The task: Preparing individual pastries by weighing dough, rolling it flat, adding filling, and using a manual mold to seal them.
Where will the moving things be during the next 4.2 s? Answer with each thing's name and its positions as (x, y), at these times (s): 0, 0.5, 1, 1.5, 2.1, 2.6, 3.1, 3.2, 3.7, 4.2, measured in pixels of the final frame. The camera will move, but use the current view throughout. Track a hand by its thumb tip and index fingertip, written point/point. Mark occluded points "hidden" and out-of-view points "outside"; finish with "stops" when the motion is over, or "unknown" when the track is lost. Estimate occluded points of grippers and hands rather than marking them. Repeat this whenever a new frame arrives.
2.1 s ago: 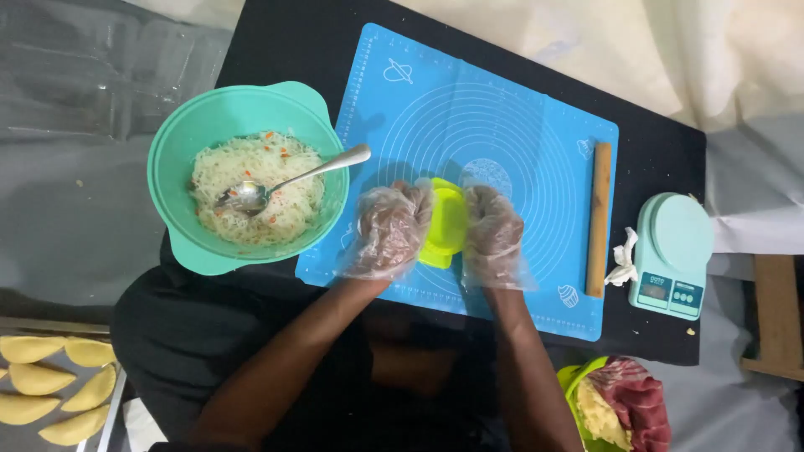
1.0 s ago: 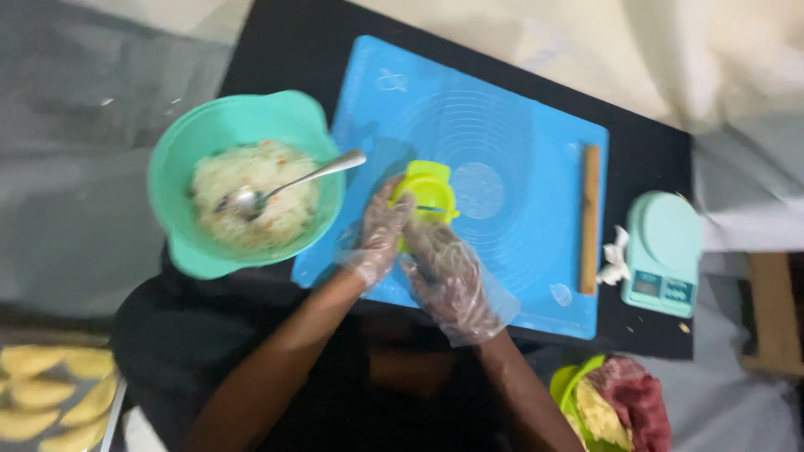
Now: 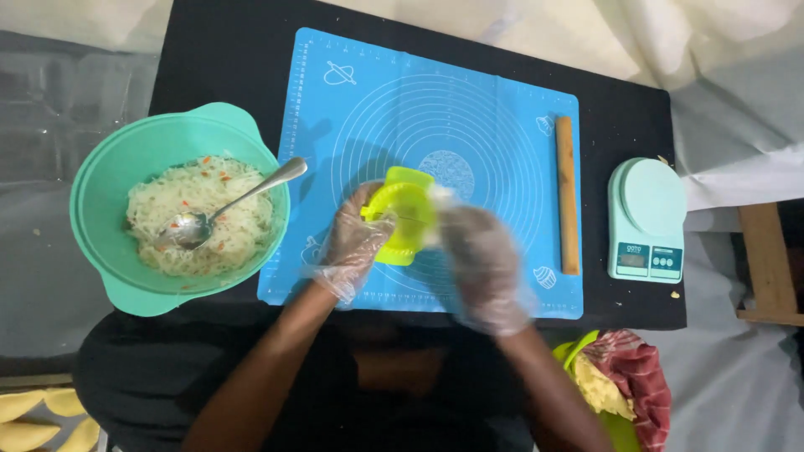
lime green dumpling mold: (402, 216) (388, 200) (402, 199) (407, 208) (395, 208) (402, 233) (404, 245) (419, 256) (477, 332) (403, 182)
crumpled white tissue: (438, 201) (409, 204) (389, 206) (387, 206) (387, 212) (401, 217) (443, 262) (458, 290) (542, 359) (596, 290)
left hand: (396, 220)/(391, 186) (390, 210)/(383, 168) (402, 215)/(406, 180) (397, 206)/(390, 184) (393, 213)/(388, 186) (403, 223)/(403, 201) (402, 224)/(410, 217) (403, 239)/(429, 230) (466, 321)/(481, 276) (361, 163)/(353, 155)
right hand: (446, 233)/(447, 212) (399, 212)/(403, 212) (410, 204)/(413, 205) (408, 196)/(416, 208) (391, 233)/(389, 223) (433, 222)/(413, 209) (435, 290)/(431, 273) (442, 315)/(434, 296) (504, 372)/(513, 356) (595, 307)/(588, 292)

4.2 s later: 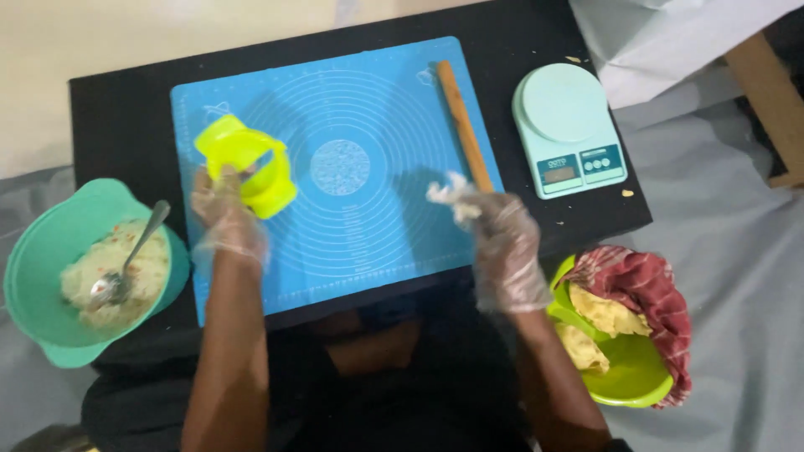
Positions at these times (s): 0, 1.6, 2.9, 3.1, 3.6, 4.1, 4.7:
lime green dumpling mold: (246, 164) hidden hidden hidden (280, 131) stops
crumpled white tissue: (452, 196) (511, 132) (511, 132) (511, 132) (511, 132) (511, 132) (499, 48)
small piece of dough: hidden hidden (615, 374) (611, 374) (576, 330) (564, 92) (558, 89)
left hand: (227, 163)/(218, 159) (584, 327)/(587, 327) (550, 333)/(560, 333) (590, 376)/(601, 343) (587, 308)/(585, 309) (521, 139)/(515, 113) (513, 104)/(513, 79)
right hand: (474, 214)/(456, 201) (591, 347)/(603, 342) (632, 363)/(633, 352) (632, 365)/(636, 354) (598, 317)/(592, 305) (581, 96)/(588, 86) (616, 153)/(620, 134)

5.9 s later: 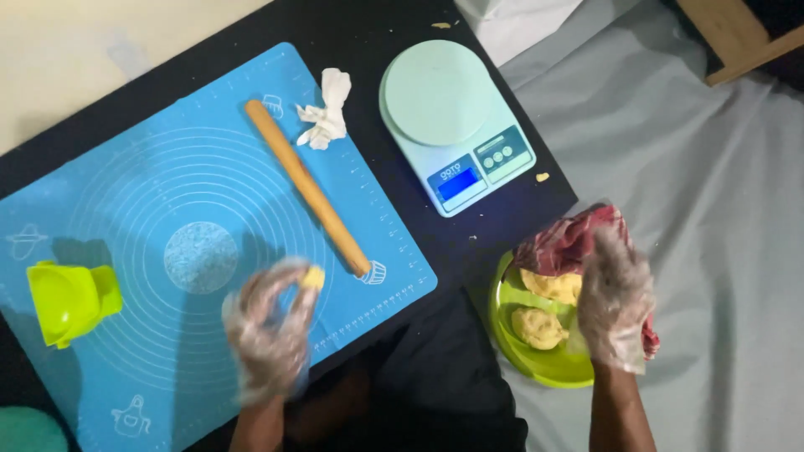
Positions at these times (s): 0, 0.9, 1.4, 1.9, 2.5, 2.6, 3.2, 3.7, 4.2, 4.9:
small piece of dough: (313, 277) hidden hidden hidden hidden hidden hidden (517, 319) (513, 329) (502, 166)
left hand: (315, 293)/(300, 268) (538, 405)/(540, 402) (539, 334)/(531, 325) (550, 344)/(546, 340) (540, 314)/(534, 306) (570, 318)/(556, 313) (526, 327)/(533, 307) (516, 326)/(512, 313) (516, 343)/(514, 322) (493, 316)/(505, 302)
right hand: (600, 253)/(594, 234) (549, 345)/(560, 334) (557, 338)/(560, 335) (552, 338)/(562, 342) (606, 351)/(603, 344) (605, 345)/(605, 333) (532, 344)/(529, 318) (523, 329)/(524, 299) (533, 331)/(525, 328) (500, 181)/(521, 162)

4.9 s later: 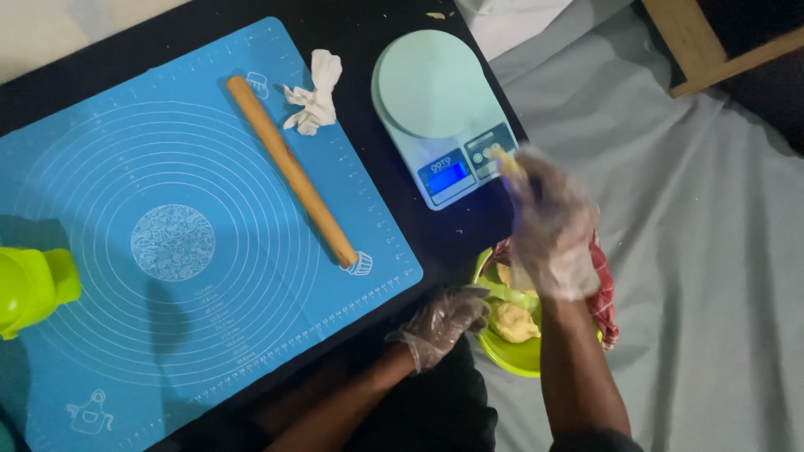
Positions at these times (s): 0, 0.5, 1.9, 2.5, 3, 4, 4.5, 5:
small piece of dough: (505, 161) (424, 86) (424, 86) hidden hidden hidden (170, 133) (131, 117)
left hand: (478, 308)/(489, 296) (479, 312)/(485, 294) (502, 332)/(510, 321) (287, 333)/(291, 308) (169, 207)/(168, 192) (132, 126)/(125, 118) (132, 124)/(146, 136) (119, 123)/(115, 123)
right hand: (505, 175)/(525, 158) (478, 124)/(490, 94) unknown

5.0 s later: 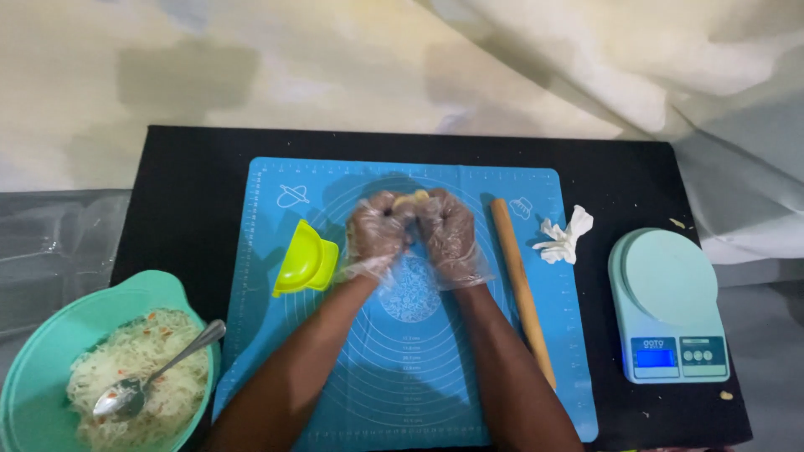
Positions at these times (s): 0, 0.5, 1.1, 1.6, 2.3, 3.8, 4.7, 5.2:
small piece of dough: (412, 200) (416, 202) (437, 210) (442, 235) (424, 251) (427, 255) (418, 240) (421, 262)
left hand: (416, 205)/(412, 203) (419, 204)/(407, 211) (423, 206)/(424, 206) (431, 244)/(433, 235) (411, 258)/(407, 255) (405, 251)/(402, 275) (407, 264)/(400, 248) (431, 277)/(426, 269)
right hand: (411, 206)/(415, 196) (424, 205)/(424, 216) (452, 234)/(452, 224) (434, 254)/(432, 245) (404, 280)/(410, 262) (408, 274)/(412, 269) (419, 258)/(417, 259) (429, 278)/(423, 279)

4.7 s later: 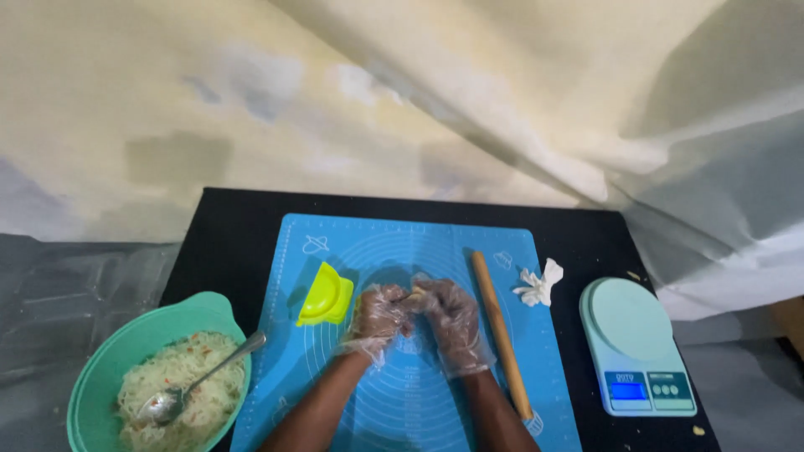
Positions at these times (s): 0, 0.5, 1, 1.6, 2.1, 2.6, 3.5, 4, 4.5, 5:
small piece of dough: (417, 293) (419, 310) (412, 296) (420, 297) (420, 302) (419, 303) (423, 299) (420, 304) (417, 311) hidden
left hand: (408, 308)/(401, 294) (428, 311)/(423, 305) (409, 299)/(410, 300) (429, 303)/(421, 280) (402, 311)/(404, 303) (418, 298)/(410, 315) (415, 303)/(411, 291) (431, 306)/(428, 298) (418, 304)/(414, 302) (407, 306)/(406, 303)
right hand: (417, 294)/(416, 296) (425, 310)/(421, 311) (412, 302)/(413, 298) (433, 303)/(428, 310) (418, 304)/(414, 302) (422, 306)/(424, 298) (403, 312)/(412, 281) (433, 305)/(427, 310) (422, 301)/(427, 307) (409, 305)/(417, 313)

